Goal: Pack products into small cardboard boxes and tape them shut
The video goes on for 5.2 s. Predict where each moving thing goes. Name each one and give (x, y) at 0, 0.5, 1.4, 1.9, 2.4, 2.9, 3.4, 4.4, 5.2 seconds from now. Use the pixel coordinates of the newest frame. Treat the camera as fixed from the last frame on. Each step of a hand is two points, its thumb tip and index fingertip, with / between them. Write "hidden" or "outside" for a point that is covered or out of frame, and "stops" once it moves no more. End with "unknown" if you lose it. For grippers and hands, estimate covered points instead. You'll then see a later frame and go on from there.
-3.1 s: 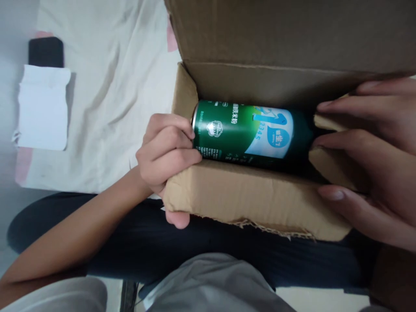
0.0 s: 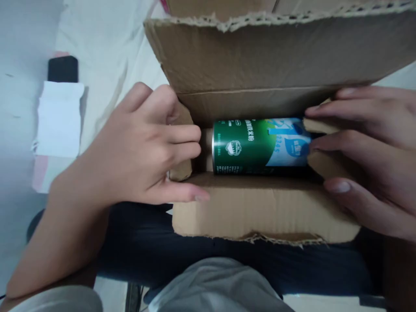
small cardboard box with torn flap edges: (263, 152) (251, 169) (230, 156) (209, 129) (178, 113) (178, 113) (178, 113) (178, 113) (214, 107)
green can: (261, 146) (261, 146) (272, 141) hidden hidden hidden hidden hidden hidden
white tape dispenser: hidden hidden (312, 59) (294, 84) (307, 99) (321, 114) (309, 124) hidden (374, 69)
left hand: (203, 194)/(196, 154) (184, 191)/(200, 142) (176, 175)/(175, 115) (170, 149)/(173, 118) (342, 124)/(406, 91) (364, 117)/(350, 71) (343, 127)/(356, 79) unknown

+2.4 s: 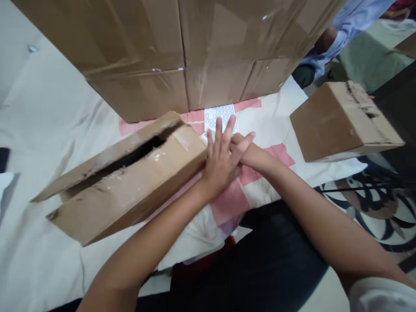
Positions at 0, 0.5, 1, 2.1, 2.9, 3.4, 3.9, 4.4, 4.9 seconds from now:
small cardboard box with torn flap edges: (127, 178) (127, 178) (127, 178) (127, 178) (154, 168) (153, 170) (147, 168) (146, 163) (141, 163)
white tape dispenser: (219, 147) (230, 155) (231, 159) hidden (214, 148) stops
left hand: (243, 159)/(254, 141) (249, 154)/(233, 130) (246, 160)/(238, 133) (236, 119)/(228, 141) (158, 149)/(148, 167) (168, 141)/(160, 151) (168, 143)/(160, 153) (167, 131)/(155, 128) (160, 128)/(156, 130)
right hand: (222, 147)/(223, 153) (238, 163)/(247, 175) (238, 166)/(240, 173) unknown

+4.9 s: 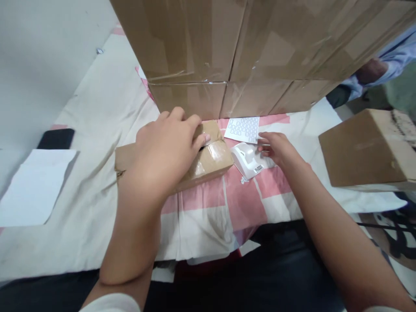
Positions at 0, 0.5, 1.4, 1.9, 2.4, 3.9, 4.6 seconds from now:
small cardboard box with torn flap edges: (179, 160) (163, 164) stops
sheet of blue-bordered labels: (242, 129) (245, 125) (285, 147) (283, 156) (275, 162) (273, 165) (292, 137)
left hand: (208, 135)/(201, 135) (250, 164)/(240, 161) (274, 186)/(268, 176) (285, 195)/(280, 185) (281, 189)/(278, 180) (282, 196)/(271, 195) (269, 163)/(270, 166)
right hand: (257, 138)/(261, 137) (258, 133)/(258, 137) (290, 181)/(307, 184) (306, 182)/(319, 189) (293, 194)/(305, 188) (296, 204)/(304, 179) (322, 150)/(331, 145)

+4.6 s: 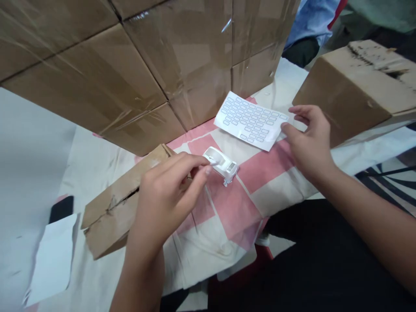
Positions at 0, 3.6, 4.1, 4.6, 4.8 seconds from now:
small cardboard box with torn flap edges: (124, 205) hidden (339, 83) stops
sheet of blue-bordered labels: (250, 120) (210, 129) stops
small cardboard box with shiny tape patches: hidden (75, 100) (75, 100) (85, 99) (92, 98)
left hand: (206, 169)/(208, 171) (142, 150)/(142, 147) (125, 147)/(132, 145) (111, 148)/(115, 148) (119, 148)/(116, 150)

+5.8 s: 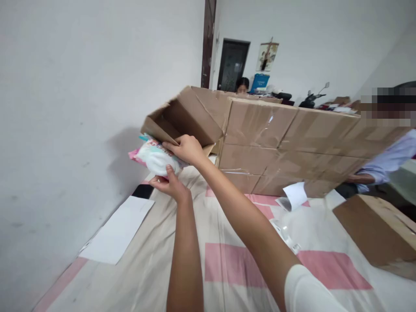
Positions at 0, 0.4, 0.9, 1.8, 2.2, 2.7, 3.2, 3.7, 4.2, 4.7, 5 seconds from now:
pink and teal wet wipes pack: (156, 158) (203, 165) (280, 254) outside outside outside outside outside hidden hidden hidden
small cardboard box with shiny tape patches: (185, 126) (313, 118) (312, 273) outside outside outside outside outside outside (242, 284) (238, 278)
left hand: (166, 167)/(160, 174) (215, 184)/(192, 158) unknown
right hand: (160, 144)/(173, 153) (256, 181)/(253, 182) outside/(304, 281) outside outside outside outside outside/(317, 305) (314, 291)/(308, 259) (310, 259)/(292, 240) (313, 231)/(298, 235)

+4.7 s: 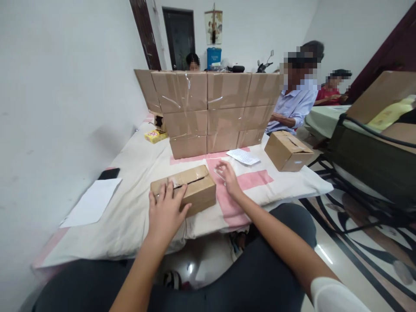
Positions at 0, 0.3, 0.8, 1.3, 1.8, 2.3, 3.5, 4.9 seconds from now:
left hand: (188, 203)/(185, 185) (186, 200)/(181, 183) (185, 202)/(180, 184) (185, 201)/(181, 184) (185, 201)/(180, 185) (236, 185)/(236, 166) (236, 181)/(223, 164) (235, 181)/(222, 164)
right hand: (223, 166)/(219, 163) (236, 158)/(232, 165) (227, 161)/(227, 165) (226, 162)/(227, 165) (227, 168)/(233, 165) (234, 168)/(237, 167) (236, 177)/(241, 184) (236, 179)/(237, 184)

